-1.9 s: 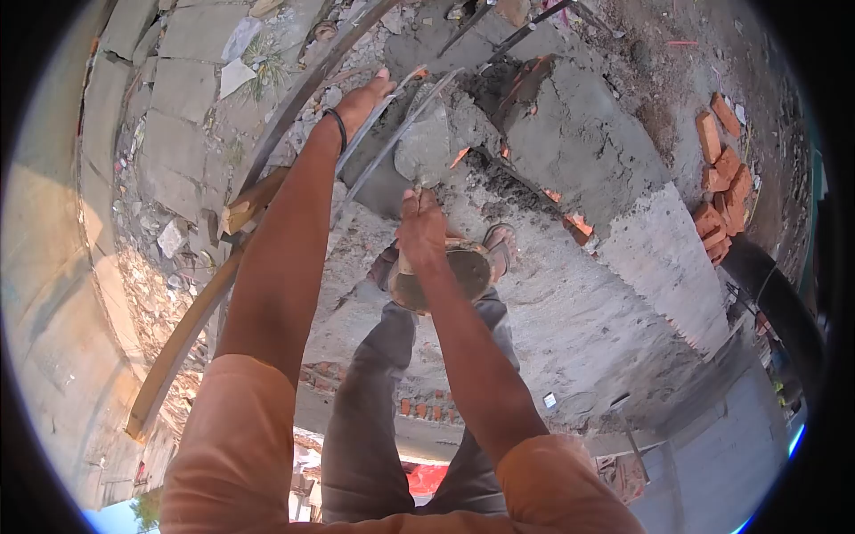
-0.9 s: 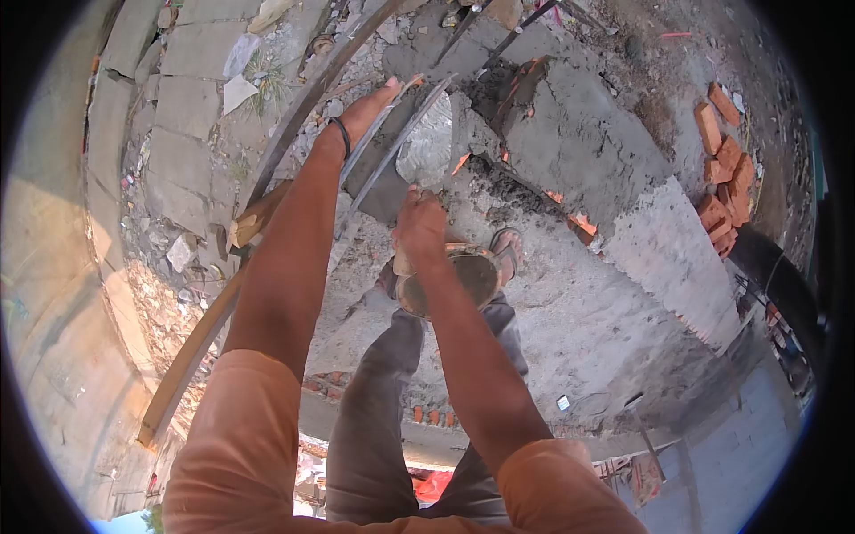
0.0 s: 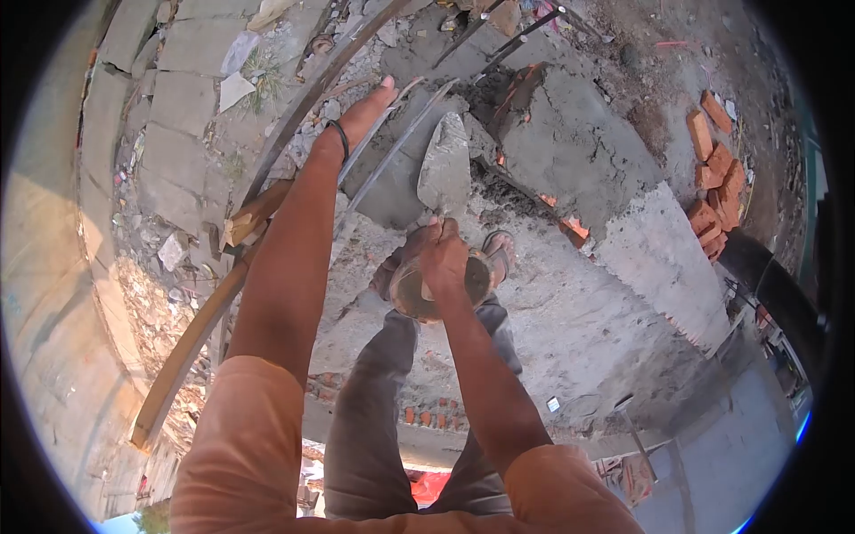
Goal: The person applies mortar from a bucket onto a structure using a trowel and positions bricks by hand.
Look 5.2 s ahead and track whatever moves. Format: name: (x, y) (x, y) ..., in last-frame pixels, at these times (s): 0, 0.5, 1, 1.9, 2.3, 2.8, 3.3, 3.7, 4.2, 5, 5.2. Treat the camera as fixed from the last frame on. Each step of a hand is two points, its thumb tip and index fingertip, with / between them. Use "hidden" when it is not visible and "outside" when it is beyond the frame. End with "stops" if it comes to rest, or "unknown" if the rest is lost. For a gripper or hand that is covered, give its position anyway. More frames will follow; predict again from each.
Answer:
steel trowel with wooden handle: (445, 184) (515, 146) (453, 206) (401, 198) (433, 212) (457, 179) (490, 195) (485, 322) (542, 372) (514, 220) (504, 208)
mortar bucket with wire handle: (446, 280) (446, 280) (446, 280) (446, 280) (446, 280) (446, 280) (440, 280) (463, 299) (542, 379) (462, 335) (456, 326)
left hand: (395, 81)/(391, 92) (379, 95)/(378, 110) (373, 101)/(363, 112) (349, 122)/(355, 130) (306, 158)/(318, 162) (360, 316)/(352, 305) (408, 307)/(398, 304) (430, 328)/(428, 320) (493, 404)/(489, 393) (439, 369)/(435, 362) (433, 364)/(429, 358)
right hand: (438, 227)/(441, 235) (525, 147)/(531, 173) (465, 235)/(473, 239) (405, 217)/(419, 218) (447, 242)/(460, 238) (464, 220)/(479, 222) (486, 242)/(482, 251) (504, 359)/(509, 345) (545, 409)/(542, 394) (525, 235)/(526, 244) (515, 227)/(517, 232)

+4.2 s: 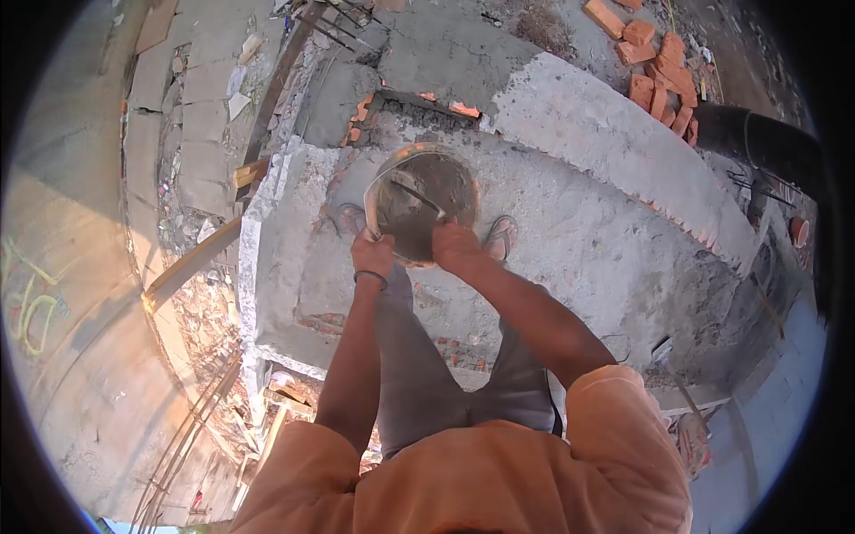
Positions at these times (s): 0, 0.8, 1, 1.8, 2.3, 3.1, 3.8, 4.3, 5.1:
steel trowel with wooden handle: (425, 203) (427, 129) (422, 125) (401, 106) (372, 88) (339, 125) (392, 162) (412, 128) (407, 107)
mortar bucket with wire handle: (422, 206) (397, 221) (389, 212) (373, 204) (366, 209) (358, 242) (363, 235) (381, 210) (382, 203)
left hand: (385, 235)/(383, 229) (382, 255)/(381, 252) (375, 248)/(374, 246) (360, 237)/(360, 235) (354, 242)/(353, 238) (347, 278)/(346, 272) (351, 272)/(352, 268) (374, 244)/(374, 241) (373, 236)/(374, 237)
right hand: (444, 244)/(443, 233) (439, 137)/(445, 145) (433, 135)/(440, 141) (402, 128)/(410, 130) (380, 102)/(391, 107) (347, 122)/(334, 125) (392, 181)/(404, 188) (425, 147)/(430, 138) (420, 125)/(430, 117)

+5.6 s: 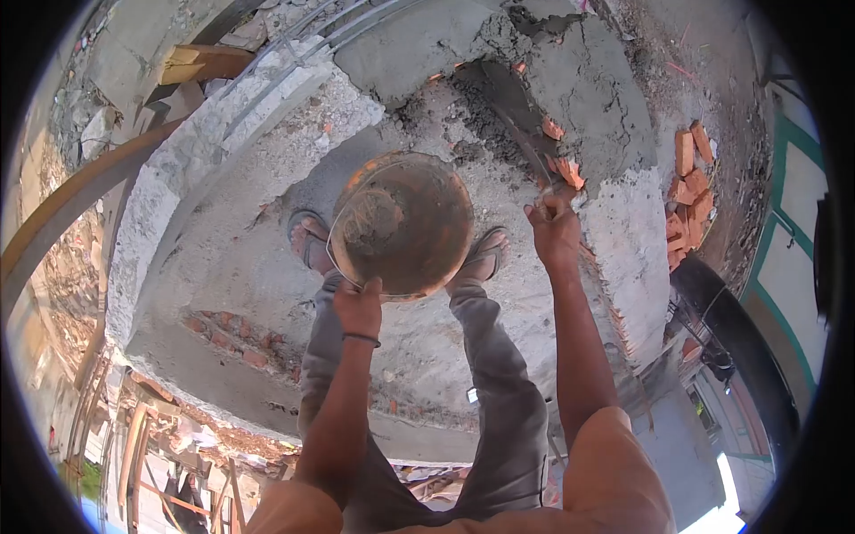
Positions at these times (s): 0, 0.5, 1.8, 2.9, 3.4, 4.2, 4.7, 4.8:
steel trowel with wooden handle: (532, 163) (576, 202) (536, 526) outside (629, 516) (645, 478) (636, 486) (615, 492)
mortar bucket with wire handle: (402, 226) (410, 231) (493, 483) (505, 489) (428, 427) (687, 428) (646, 456) (639, 460)
left hand: (375, 278)/(371, 275) (393, 291)/(385, 284) outside outside (452, 487)/(436, 479) (681, 459)/(686, 450) (660, 474)/(660, 471) (651, 478)/(650, 475)
right hand: (532, 206)/(543, 204) (567, 250)/(577, 245) (536, 529)/(534, 519) outside (546, 454)/(545, 455) (631, 491)/(627, 488) (627, 495)/(623, 491) (612, 498)/(608, 494)

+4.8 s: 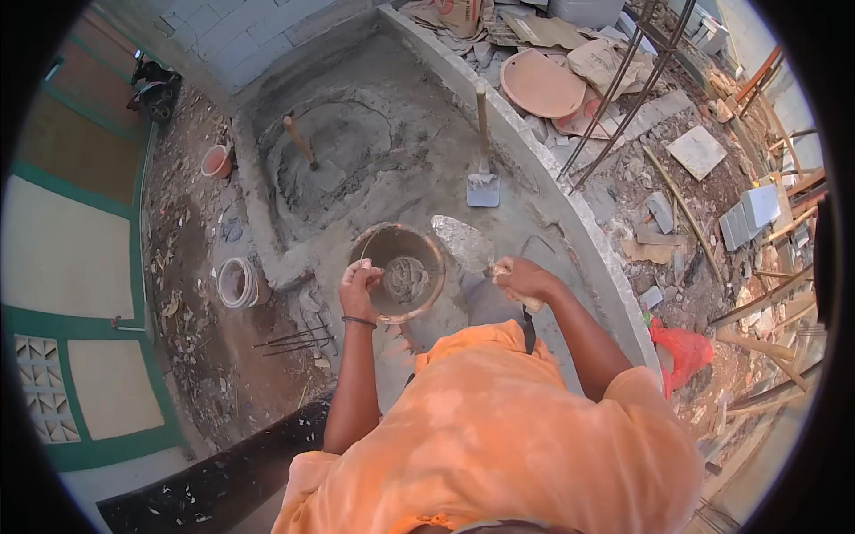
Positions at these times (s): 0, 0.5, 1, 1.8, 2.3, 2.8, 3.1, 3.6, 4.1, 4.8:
steel trowel with wooden handle: (473, 251) (522, 233) (555, 221) (509, 166) (558, 102) (489, 98) (517, 146) (450, 113) (456, 125) (453, 136)
mortar bucket with wire handle: (397, 271) (403, 170) (428, 147) (457, 143) stops
left hand: (366, 265)/(368, 264) (398, 148)/(397, 151) (429, 130)/(427, 133) (413, 138)/(412, 141) (439, 107)/(443, 118) (474, 115)/(478, 123) (361, 224)/(364, 228) (345, 212)/(348, 216) (332, 274)/(336, 282) (345, 180)/(350, 194)
right hand: (498, 284)/(500, 277) (533, 201)/(541, 210) (538, 226)/(537, 236) (496, 169)/(497, 179) (541, 125)/(554, 122) (506, 128)/(511, 113) (530, 158)/(528, 160) (463, 113)/(462, 118) (458, 125)/(460, 128) (453, 143)/(453, 145)

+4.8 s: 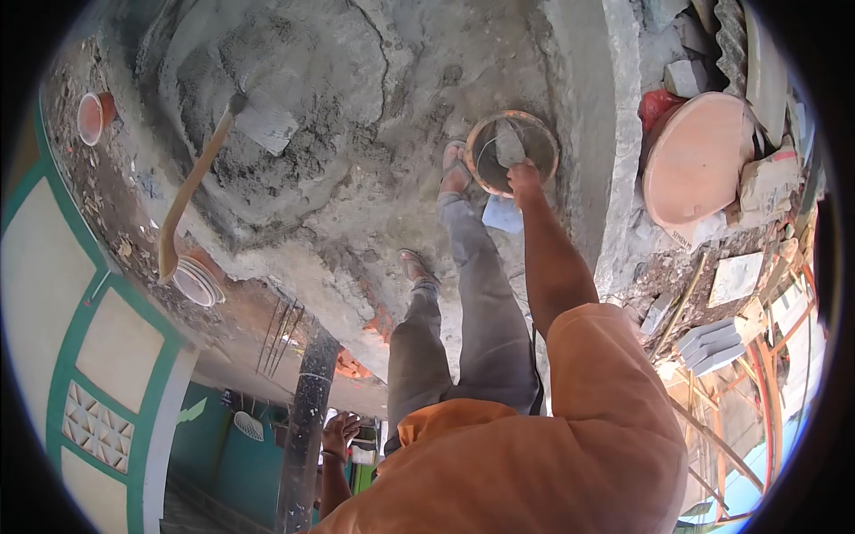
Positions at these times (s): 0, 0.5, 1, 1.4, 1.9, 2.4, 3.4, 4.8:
steel trowel with wooden handle: (512, 148) (508, 149) (502, 207) (500, 235) (506, 237) (501, 336) (520, 377) (499, 396)
mortar bucket with wire handle: (512, 155) (512, 155) (512, 155) (512, 151) (506, 124) stops
left hand: (342, 416)/(348, 415) (354, 400)/(361, 401) (416, 221)/(413, 216) (522, 161)/(517, 164) (500, 128)/(496, 122) (314, 293)/(303, 275) (352, 533)/(351, 526) outside
right hand: (505, 172)/(503, 171) (512, 178)/(524, 177) (487, 223)/(487, 222) (478, 254)/(479, 252) (482, 251)/(479, 250) (484, 357)/(489, 351) (514, 381)/(513, 380) (480, 409)/(491, 401)

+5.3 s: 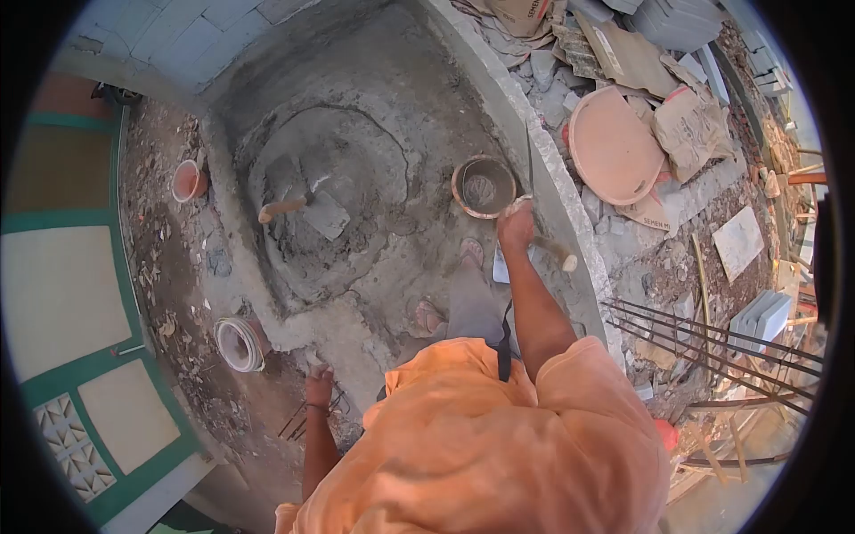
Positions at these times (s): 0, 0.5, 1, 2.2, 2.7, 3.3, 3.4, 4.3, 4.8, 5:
steel trowel with wooden handle: (529, 176) (398, 209) (357, 357) (389, 405) (377, 359) hidden hidden hidden hidden outside
left hand: (331, 369)/(331, 368) (360, 298)/(375, 301) (344, 342)/(349, 345) (414, 410)/(413, 416) (420, 430)/(385, 410) (545, 431)/(552, 427) (548, 416)/(556, 405) (562, 472)/(557, 459) (556, 502)/(551, 498) (550, 511)/(549, 504)
right hand: (502, 214)/(518, 209) (405, 242)/(415, 224) (558, 224)/(567, 225) (480, 204)/(476, 197) (395, 369)/(401, 375) (442, 305)/(447, 305) (418, 315)/(425, 314) (436, 475)/(437, 473) (460, 520)/(460, 519) outside

